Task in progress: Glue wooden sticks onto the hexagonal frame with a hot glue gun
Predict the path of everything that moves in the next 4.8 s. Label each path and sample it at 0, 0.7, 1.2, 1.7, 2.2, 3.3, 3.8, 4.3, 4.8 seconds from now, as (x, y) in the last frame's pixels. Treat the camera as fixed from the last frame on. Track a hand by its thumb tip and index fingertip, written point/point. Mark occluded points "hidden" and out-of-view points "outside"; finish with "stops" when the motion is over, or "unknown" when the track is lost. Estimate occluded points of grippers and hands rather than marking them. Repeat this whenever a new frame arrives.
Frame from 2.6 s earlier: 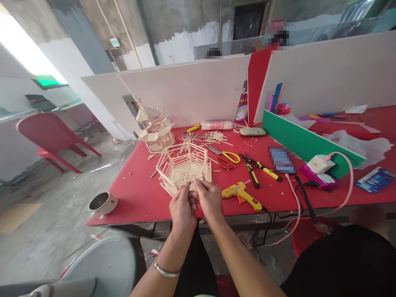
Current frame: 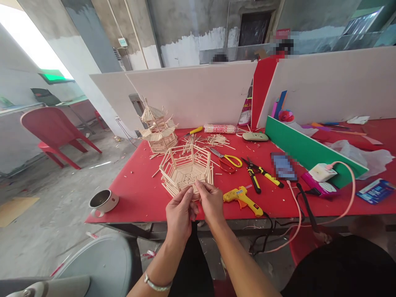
left hand: (193, 190)/(193, 189) (182, 191)/(176, 188) (182, 190)/(176, 188) (181, 189)/(176, 188) (181, 189)/(176, 188) (182, 190)/(176, 188) (182, 190)/(177, 188) (182, 190)/(177, 188) (172, 200)/(173, 201)
right hand: (198, 180)/(196, 192) (196, 180)/(197, 193) (197, 179)/(199, 194) (196, 179)/(198, 193) (196, 179)/(197, 193) (196, 179)/(197, 192) (196, 179)/(197, 192) (196, 179)/(196, 191) (205, 184)/(206, 198)

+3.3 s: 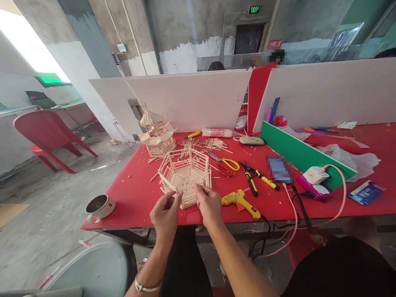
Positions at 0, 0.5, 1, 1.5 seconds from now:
left hand: (181, 193)/(176, 192) (182, 193)/(176, 192) (182, 193)/(176, 192) (172, 204)/(173, 205)
right hand: (196, 183)/(197, 196) (195, 183)/(196, 196) (195, 183)/(196, 195) (204, 187)/(205, 202)

